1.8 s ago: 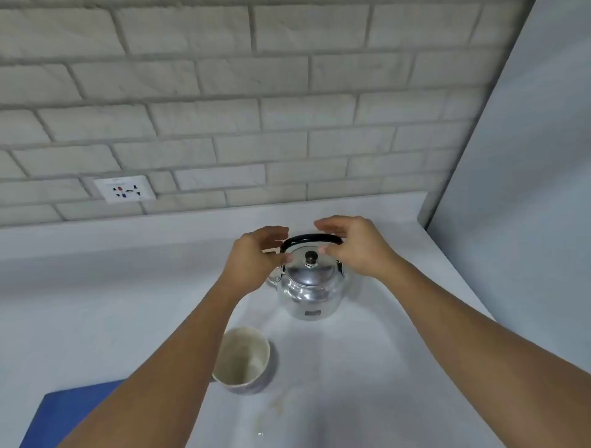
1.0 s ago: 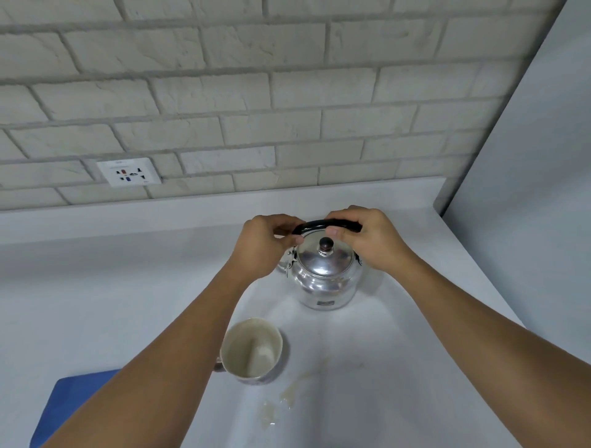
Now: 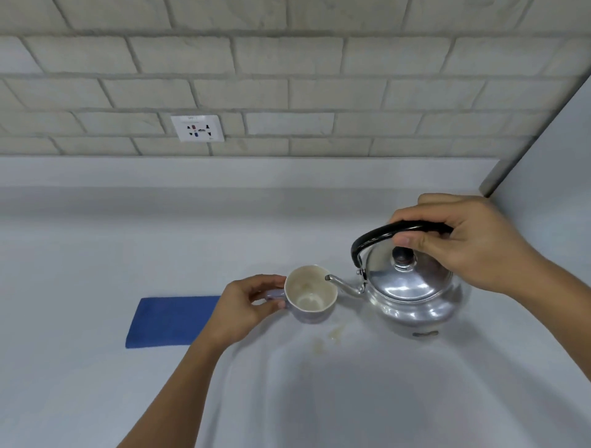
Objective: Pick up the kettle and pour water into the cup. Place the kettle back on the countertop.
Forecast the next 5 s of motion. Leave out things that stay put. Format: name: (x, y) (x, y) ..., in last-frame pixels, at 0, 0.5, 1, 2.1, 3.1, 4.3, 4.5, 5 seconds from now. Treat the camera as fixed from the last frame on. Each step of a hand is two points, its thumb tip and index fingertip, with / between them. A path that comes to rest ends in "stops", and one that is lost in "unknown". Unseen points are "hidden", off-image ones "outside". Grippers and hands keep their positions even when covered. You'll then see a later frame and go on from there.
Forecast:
silver kettle with black handle: (413, 289) (410, 289) (420, 283) (423, 279) (425, 276) (411, 263) (405, 250) (394, 242)
left hand: (285, 302)/(286, 281) (284, 298)/(284, 287) (284, 297)/(286, 286) (284, 298)/(286, 287) (283, 298)/(285, 287) (347, 231)/(348, 210) (376, 215)/(378, 189) (374, 200)/(377, 188)
right hand: (395, 238)/(387, 232) (375, 250)/(367, 251) (370, 243)/(365, 244) (357, 242)/(359, 246) (358, 238)/(360, 239) (412, 215)/(413, 204) (410, 201)/(413, 191) (413, 187)/(408, 178)

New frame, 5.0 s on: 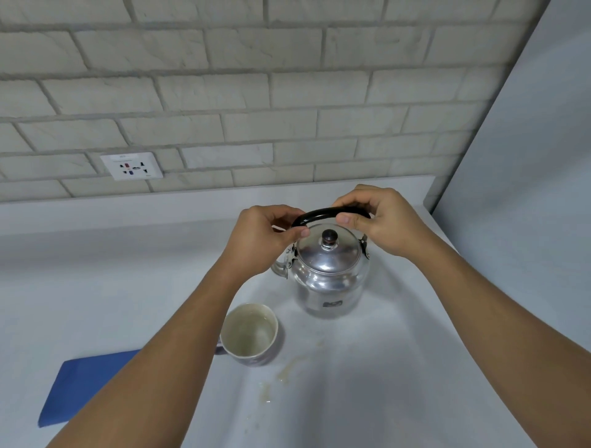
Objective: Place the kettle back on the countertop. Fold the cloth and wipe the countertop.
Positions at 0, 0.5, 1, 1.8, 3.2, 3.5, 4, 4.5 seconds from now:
silver kettle with black handle: (330, 272) (323, 262) stops
blue folded cloth: (90, 383) (90, 383) (90, 383) (90, 383) (77, 403) (49, 418) outside outside
left hand: (304, 232)/(305, 219) (303, 226)/(304, 218) (304, 231)/(304, 222) (268, 248)/(268, 228) (65, 389)/(77, 384) (52, 397)/(57, 399) (132, 414)/(145, 410) (253, 447)/(249, 443)
right hand: (339, 217)/(334, 208) (334, 212)/(328, 206) (332, 218)/(326, 212) (293, 225)/(286, 217) (147, 372)/(148, 370) (126, 382)/(116, 381) (227, 392)/(230, 377) (324, 409)/(326, 408)

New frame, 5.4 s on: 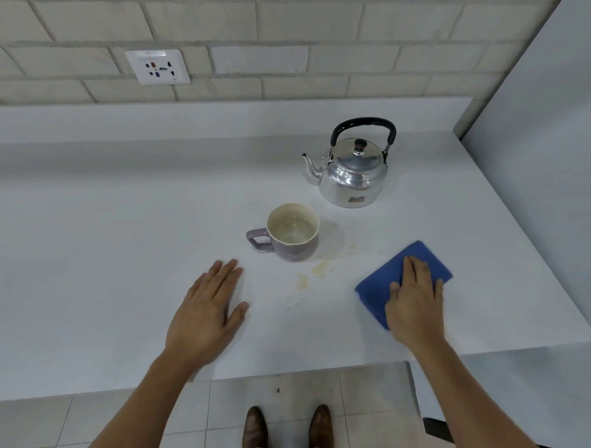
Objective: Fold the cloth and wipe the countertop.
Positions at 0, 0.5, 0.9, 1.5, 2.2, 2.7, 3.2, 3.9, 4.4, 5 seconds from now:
blue folded cloth: (397, 282) (351, 270) (355, 242) (343, 277) (278, 310) (289, 305) (320, 309) (304, 323) (305, 329) (215, 298)
left hand: (243, 299)/(237, 267) (243, 300)/(236, 267) (244, 300)/(236, 267) (243, 301)/(236, 267) (233, 313)/(227, 273) (231, 311)/(227, 273) (225, 312)/(227, 274) (272, 282)/(270, 267) (271, 297)/(268, 290) (182, 289)/(170, 293)
right hand: (397, 286)/(411, 261) (351, 279)/(341, 253) (351, 246)/(359, 222) (336, 286)/(346, 257) (283, 321)/(276, 287) (294, 316)/(290, 281) (329, 317)/(314, 286) (346, 320)/(347, 306) (335, 340)/(345, 341) (257, 287)/(257, 279)

